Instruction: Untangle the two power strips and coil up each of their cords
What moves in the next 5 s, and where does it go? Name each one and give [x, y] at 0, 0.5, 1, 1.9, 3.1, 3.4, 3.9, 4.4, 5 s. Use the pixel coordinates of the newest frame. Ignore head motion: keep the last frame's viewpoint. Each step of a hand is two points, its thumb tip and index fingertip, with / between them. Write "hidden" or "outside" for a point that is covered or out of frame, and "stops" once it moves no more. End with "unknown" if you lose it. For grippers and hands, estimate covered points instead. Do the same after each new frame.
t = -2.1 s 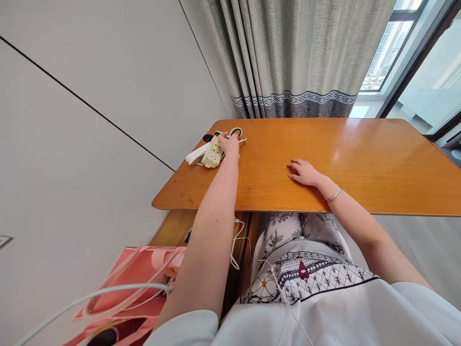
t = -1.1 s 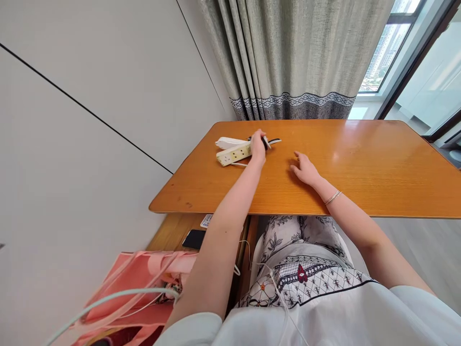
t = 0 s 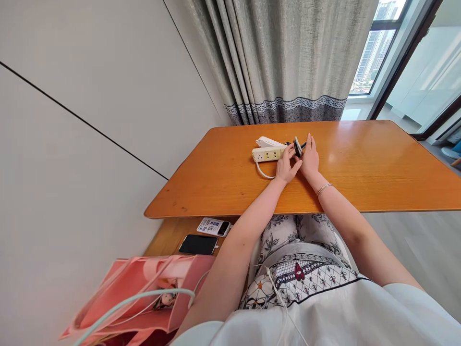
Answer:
yellowed power strip with black cord: [268, 154] [266, 155] [267, 155] [264, 156] [263, 156] [264, 156] [266, 157] [255, 155] [254, 154]
left hand: [301, 161]/[294, 145] [299, 159]/[292, 143] [296, 160]/[293, 148] [295, 161]/[292, 150] [297, 160]/[296, 158] [298, 164]/[299, 162] [301, 164]/[301, 164] [288, 159]/[292, 158] [292, 168]/[297, 161]
right hand: [298, 154]/[307, 135] [294, 152]/[299, 138] [297, 150]/[299, 143] [301, 146]/[297, 146] [300, 144]/[296, 153] [303, 139]/[296, 149] [312, 137]/[309, 140] unknown

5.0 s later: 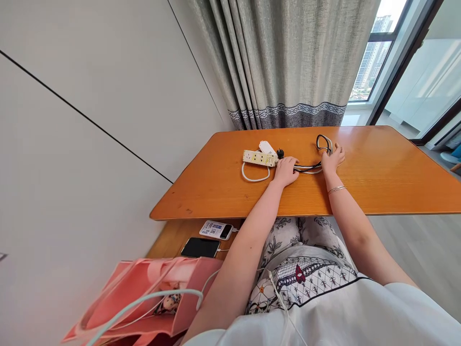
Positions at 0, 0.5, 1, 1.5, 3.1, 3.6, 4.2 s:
left hand: [294, 171]/[299, 164] [294, 170]/[297, 168] [287, 162]/[291, 162] [282, 158]/[285, 154] [270, 148]/[275, 155] [290, 157]/[291, 161] [299, 165]/[298, 169]
right hand: [325, 153]/[334, 144] [301, 164]/[303, 163] [319, 159]/[329, 148] [321, 160]/[325, 157] [341, 148]/[344, 141] [308, 161]/[304, 155] [322, 147]/[324, 143]

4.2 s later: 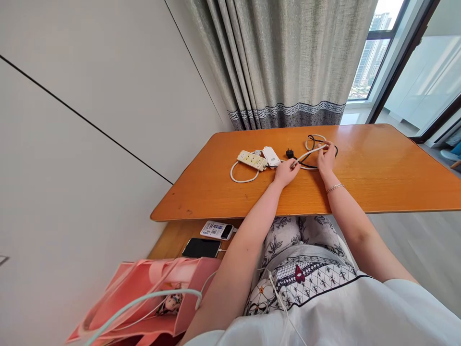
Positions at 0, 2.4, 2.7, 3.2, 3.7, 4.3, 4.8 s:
white power strip with white cord: [271, 157] [294, 172] [295, 178] [296, 180] [294, 179] [286, 182] [283, 185]
left hand: [298, 165]/[298, 168] [289, 161]/[289, 158] [289, 162]/[289, 159] [290, 165]/[292, 166] [288, 161]/[281, 152] [283, 159]/[277, 148] [282, 161]/[285, 153]
right hand: [320, 146]/[323, 142] [351, 143]/[339, 141] [344, 141]/[331, 143] [364, 147]/[349, 144] unknown

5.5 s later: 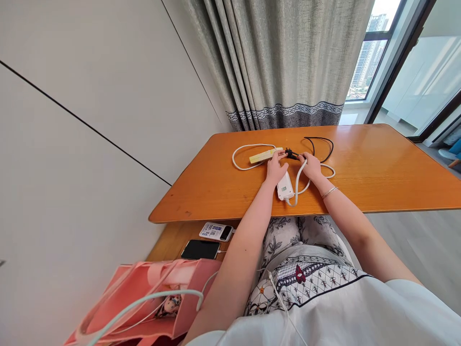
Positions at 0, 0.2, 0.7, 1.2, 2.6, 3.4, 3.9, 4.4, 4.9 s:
yellowed power strip with black cord: [265, 155] [269, 153] [289, 139] [294, 139] [292, 151] [291, 159] [286, 161] [285, 153] [282, 136]
left hand: [285, 165]/[286, 150] [284, 163]/[273, 144] [280, 160]/[272, 146] [290, 168]/[292, 164] [292, 161]/[293, 163] [280, 154]/[278, 160] [277, 137]/[276, 142] [279, 117]/[275, 128] [244, 86]/[250, 102]
right hand: [299, 156]/[297, 159] [303, 153]/[300, 155] [317, 148]/[313, 149] [303, 160]/[307, 147] [300, 160]/[294, 157] [318, 145]/[315, 145] [305, 143]/[305, 145] [322, 100]/[319, 102] [296, 124]/[295, 127]

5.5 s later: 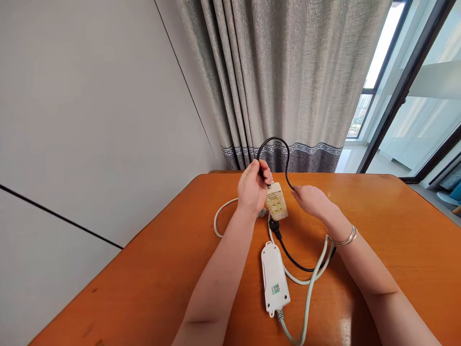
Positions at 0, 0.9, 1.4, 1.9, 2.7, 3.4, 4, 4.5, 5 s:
yellowed power strip with black cord: [277, 202] [293, 220] [300, 235] [293, 231] [290, 229] [281, 220] [268, 209] [262, 213] [272, 219]
left hand: [258, 152]/[263, 167] [302, 173]/[299, 201] [302, 177]/[296, 198] [273, 170]/[270, 186] [263, 164]/[262, 181] [239, 155]/[241, 175] [195, 160]/[206, 176] [206, 152]/[214, 174] [238, 156]/[241, 177]
right hand: [293, 190]/[294, 198] [311, 181]/[309, 166] [305, 178]/[302, 177] [305, 175]/[300, 186] [295, 189]/[291, 195] [294, 209]/[295, 206] [325, 169]/[325, 173] [313, 171]/[314, 167] [310, 178]/[307, 167]

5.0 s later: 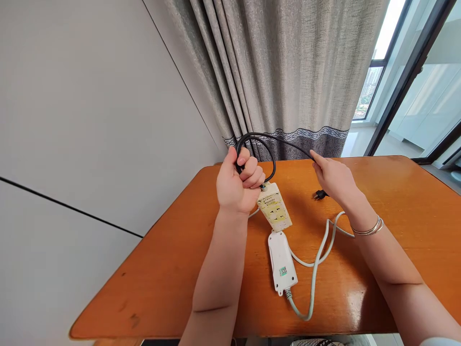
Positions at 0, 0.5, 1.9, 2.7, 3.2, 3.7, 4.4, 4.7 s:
yellowed power strip with black cord: [274, 207] [271, 201] [283, 203] [286, 216] [293, 216] [293, 220] stops
left hand: [232, 143]/[236, 165] [229, 137]/[239, 164] [259, 142]/[262, 170] [307, 176]/[293, 196] [273, 151]/[271, 178] [281, 150]/[277, 184] [284, 151]/[292, 176] [286, 152]/[283, 182]
right hand: [312, 163]/[309, 151] [298, 187]/[290, 174] [287, 217]/[285, 210] [291, 196]/[308, 187] [311, 183]/[318, 188] [315, 156]/[309, 170] [314, 157]/[312, 175] [314, 158]/[308, 174]

